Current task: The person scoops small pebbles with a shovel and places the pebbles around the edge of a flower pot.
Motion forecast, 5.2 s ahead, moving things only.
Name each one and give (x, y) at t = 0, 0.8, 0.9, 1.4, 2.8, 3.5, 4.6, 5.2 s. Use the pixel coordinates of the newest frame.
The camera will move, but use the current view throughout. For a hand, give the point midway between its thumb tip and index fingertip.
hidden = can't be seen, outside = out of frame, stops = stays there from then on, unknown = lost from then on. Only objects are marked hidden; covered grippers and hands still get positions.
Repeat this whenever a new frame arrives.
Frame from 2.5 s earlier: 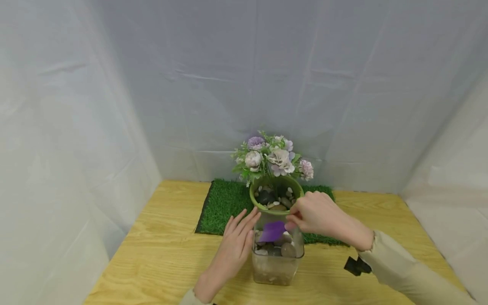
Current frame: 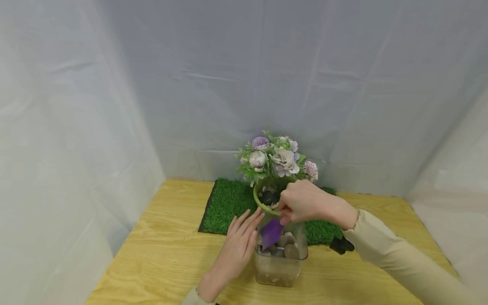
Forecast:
purple toy shovel with pink handle: (273, 232) (275, 238) (275, 239) (278, 237) (280, 236) (278, 245) stops
right hand: (277, 213) (285, 235) (285, 236) (285, 232) (288, 232) (285, 239) (289, 238) (282, 243)

